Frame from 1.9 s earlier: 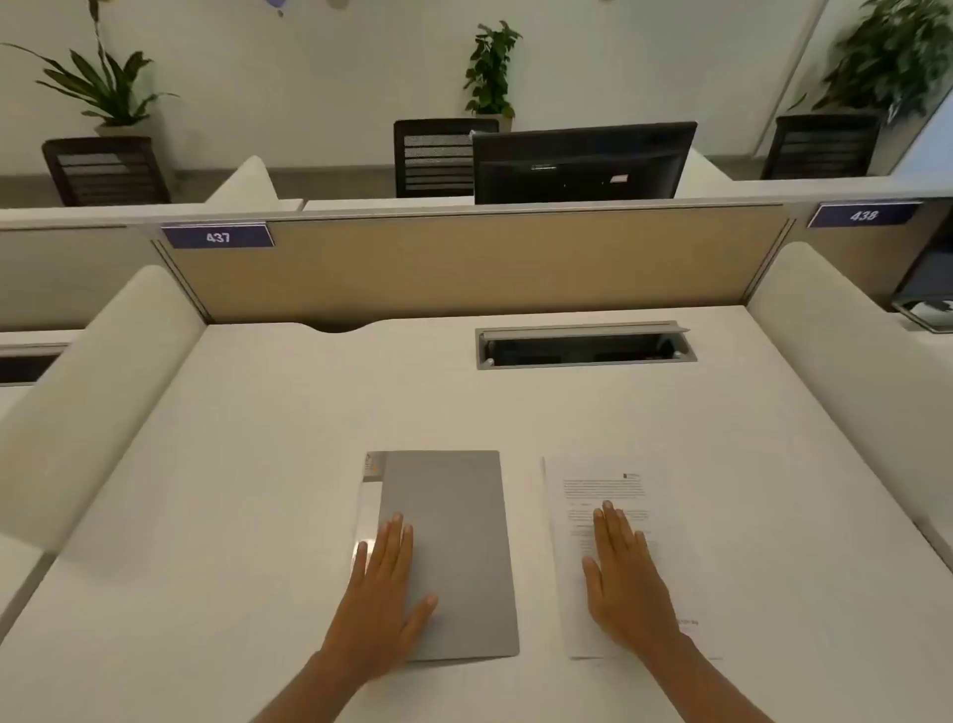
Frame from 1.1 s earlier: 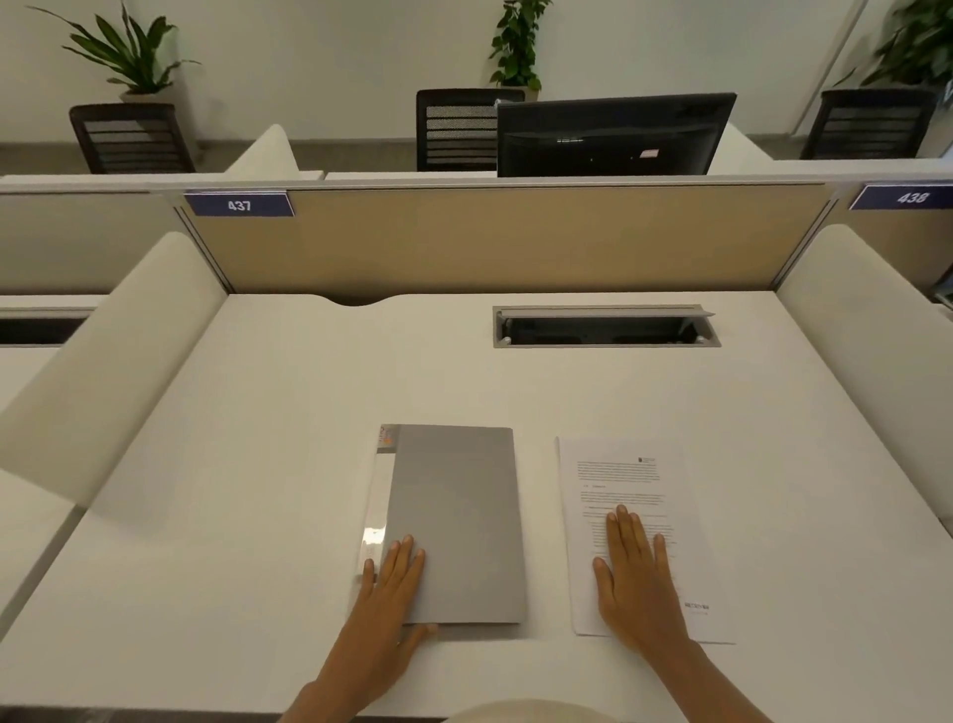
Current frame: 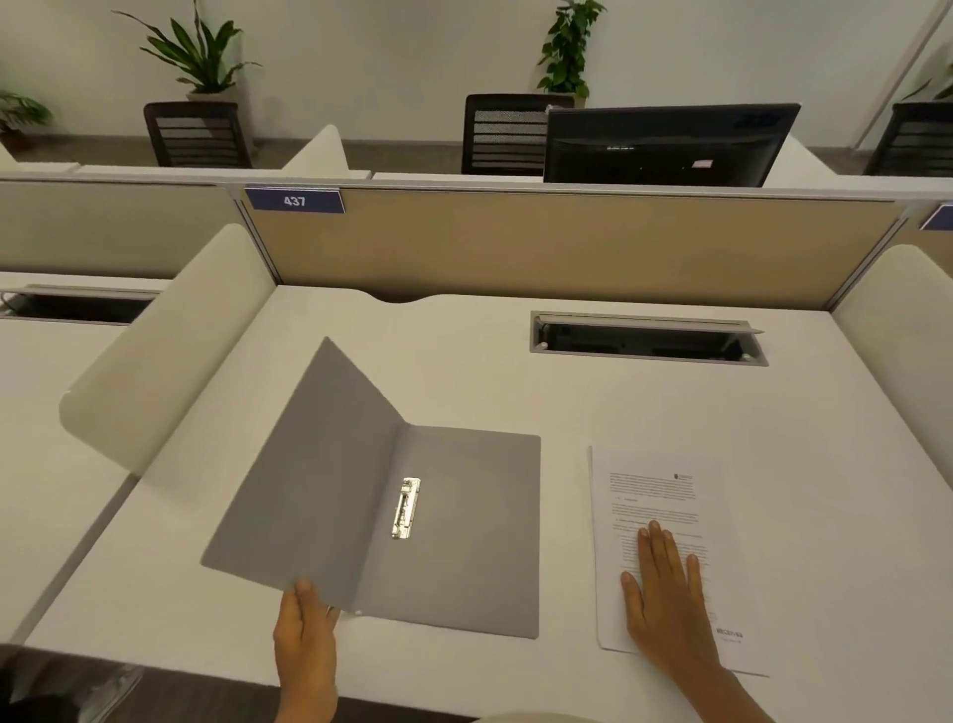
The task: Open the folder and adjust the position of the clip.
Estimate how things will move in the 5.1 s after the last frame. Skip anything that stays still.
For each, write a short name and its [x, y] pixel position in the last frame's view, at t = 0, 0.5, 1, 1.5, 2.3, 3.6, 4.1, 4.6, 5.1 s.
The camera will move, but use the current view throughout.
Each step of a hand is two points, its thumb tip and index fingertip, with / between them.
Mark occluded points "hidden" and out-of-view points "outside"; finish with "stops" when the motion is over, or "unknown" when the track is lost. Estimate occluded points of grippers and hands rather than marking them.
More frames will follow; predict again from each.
left hand: [306, 579]/[306, 562] [293, 590]/[300, 591] [291, 590]/[296, 587] [287, 597]/[275, 597] [370, 579]/[331, 548] [408, 529]/[347, 486] [408, 530]/[347, 488] [407, 522]/[350, 488] [402, 531]/[402, 518]
right hand: [632, 578]/[647, 537] [632, 578]/[647, 537] [631, 577]/[647, 538] [597, 574]/[611, 525] [526, 600]/[533, 543] stops

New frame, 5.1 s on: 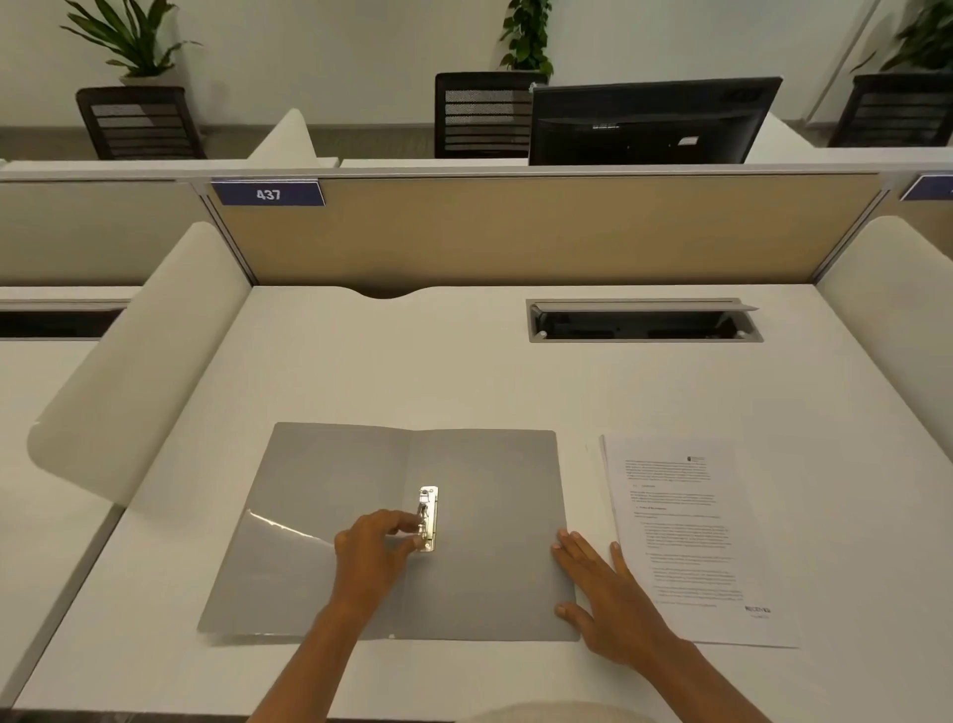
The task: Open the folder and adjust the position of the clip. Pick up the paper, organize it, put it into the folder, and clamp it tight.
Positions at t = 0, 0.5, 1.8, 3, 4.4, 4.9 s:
stack of printed white paper: [688, 535] [688, 535] [688, 535] [693, 533] [705, 523] [759, 460]
left hand: [424, 541]/[424, 528] [416, 480]/[420, 478] [516, 544]/[522, 507] [629, 458]/[584, 430] [686, 502]/[663, 489] [714, 451]/[708, 427]
right hand: [558, 600]/[557, 538] [557, 601]/[558, 537] [633, 560]/[629, 532] [700, 570]/[697, 533] [731, 534]/[772, 493] [800, 469]/[821, 440]

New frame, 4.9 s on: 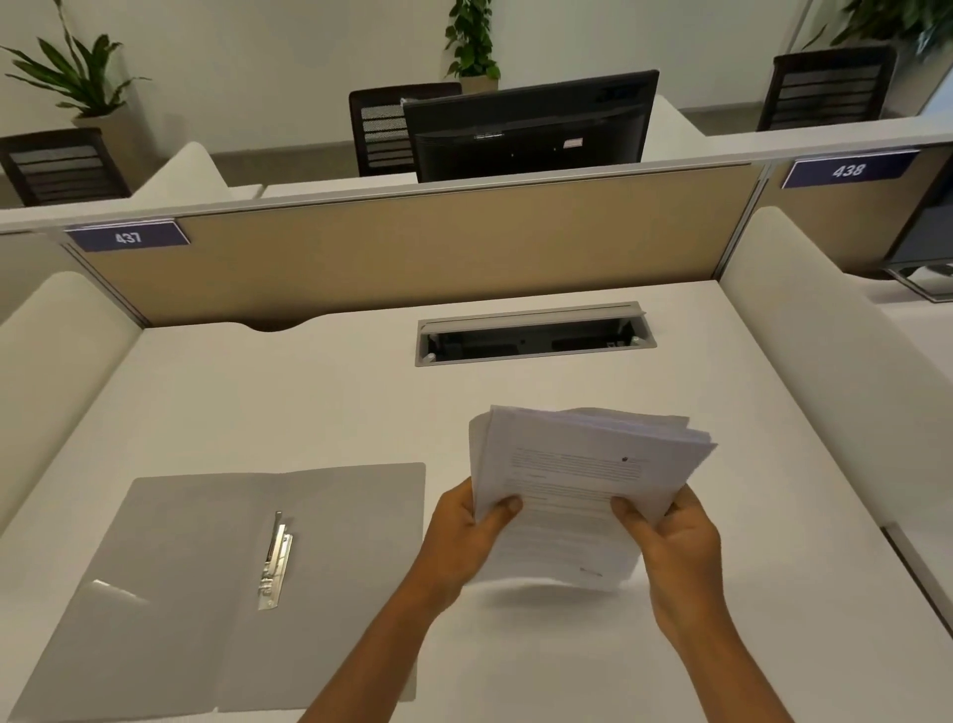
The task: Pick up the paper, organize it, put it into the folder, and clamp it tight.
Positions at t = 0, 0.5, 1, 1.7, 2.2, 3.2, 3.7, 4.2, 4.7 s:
stack of printed white paper: [573, 495] [560, 532] [572, 514] [562, 525] [526, 548] [336, 575] stops
left hand: [517, 490]/[515, 463] [505, 534]/[496, 497] [500, 517]/[498, 486] [503, 534]/[498, 509] [480, 531]/[476, 508] [233, 656]/[213, 581] [240, 653]/[215, 577] [242, 653]/[217, 578] [259, 559]/[258, 525]
right hand: [615, 502]/[640, 468] [600, 554]/[633, 512] [601, 534]/[642, 496] [594, 547]/[628, 507] [569, 551]/[578, 530] [391, 566]/[392, 555] [384, 562]/[391, 551] [377, 559]/[392, 554] [374, 599]/[400, 546]

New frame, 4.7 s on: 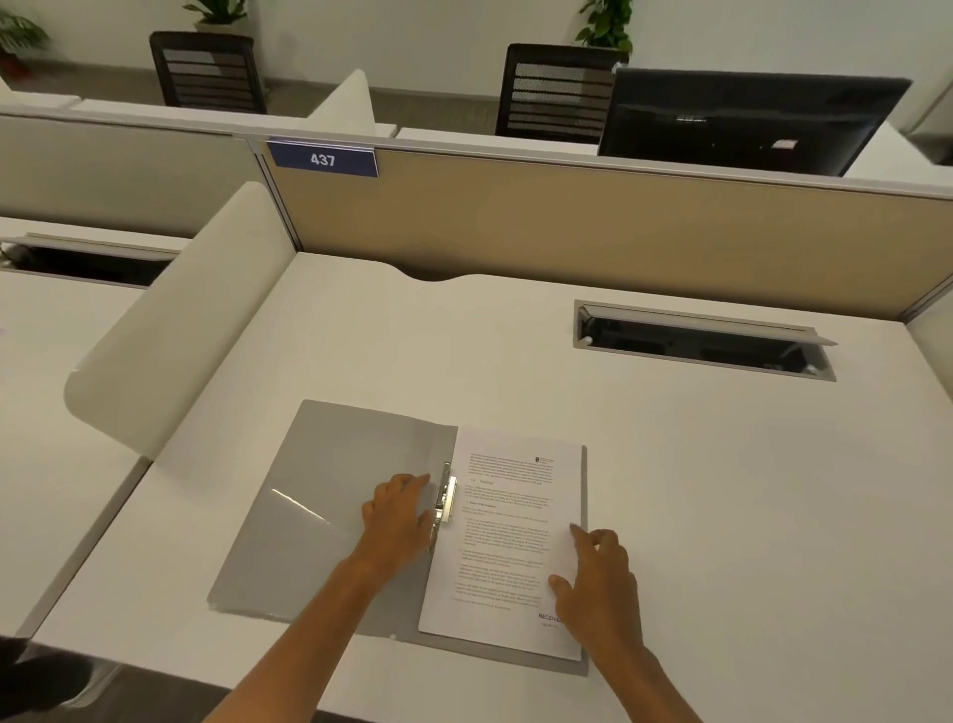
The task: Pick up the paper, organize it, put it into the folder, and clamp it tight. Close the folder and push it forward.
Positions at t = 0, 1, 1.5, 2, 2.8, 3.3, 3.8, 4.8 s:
left hand: [432, 506]/[427, 473] [443, 501]/[444, 473] [439, 555]/[437, 512] [442, 576]/[433, 530] [445, 533]/[389, 468] [445, 537]/[387, 467] [431, 523]/[382, 471] [246, 488]/[250, 470]
right hand: [548, 573]/[573, 527] [537, 594]/[545, 552] stops

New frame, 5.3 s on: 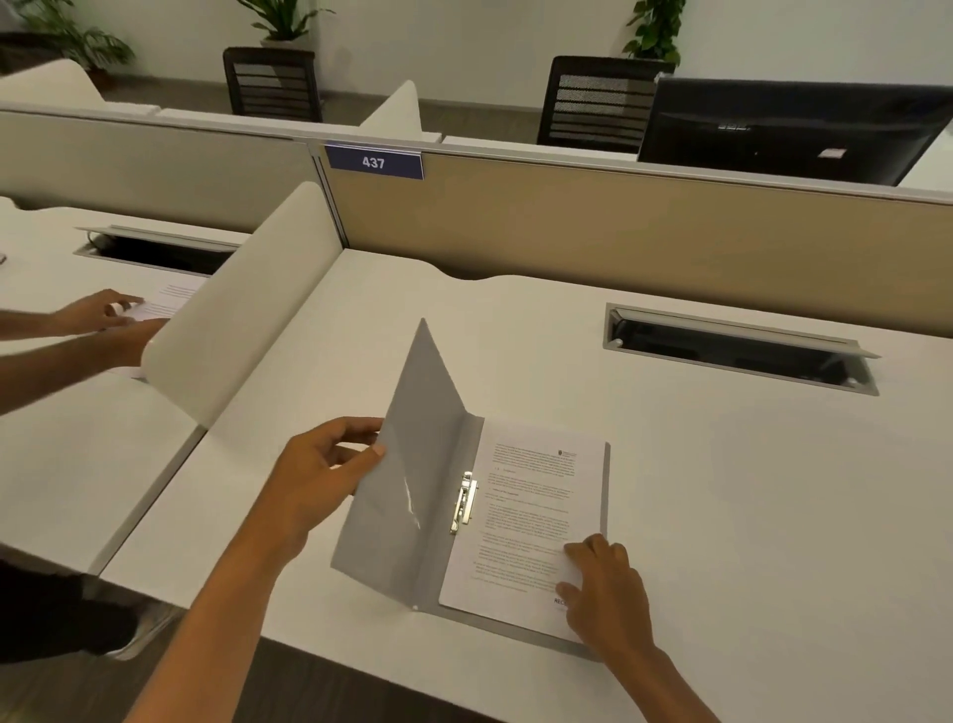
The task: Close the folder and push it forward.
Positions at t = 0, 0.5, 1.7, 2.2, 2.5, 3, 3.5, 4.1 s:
gray clip folder: [465, 507] [532, 520] [531, 530] [532, 529] [530, 525] [529, 436] [523, 328] [520, 315]
stack of printed white paper: [532, 525] [572, 519] hidden hidden hidden hidden hidden hidden
left hand: [378, 444]/[380, 422] [552, 496]/[534, 457] [449, 574]/[431, 548] [448, 555]/[445, 544] [445, 549]/[445, 533] [444, 462]/[452, 446] [457, 349]/[469, 343] [470, 334]/[470, 335]
right hand: [554, 581]/[564, 545] [575, 529]/[558, 536] [570, 635]/[576, 596] [589, 617]/[603, 577] [598, 625]/[610, 582] [589, 527]/[604, 487] [566, 392]/[572, 363] [563, 370]/[561, 339]

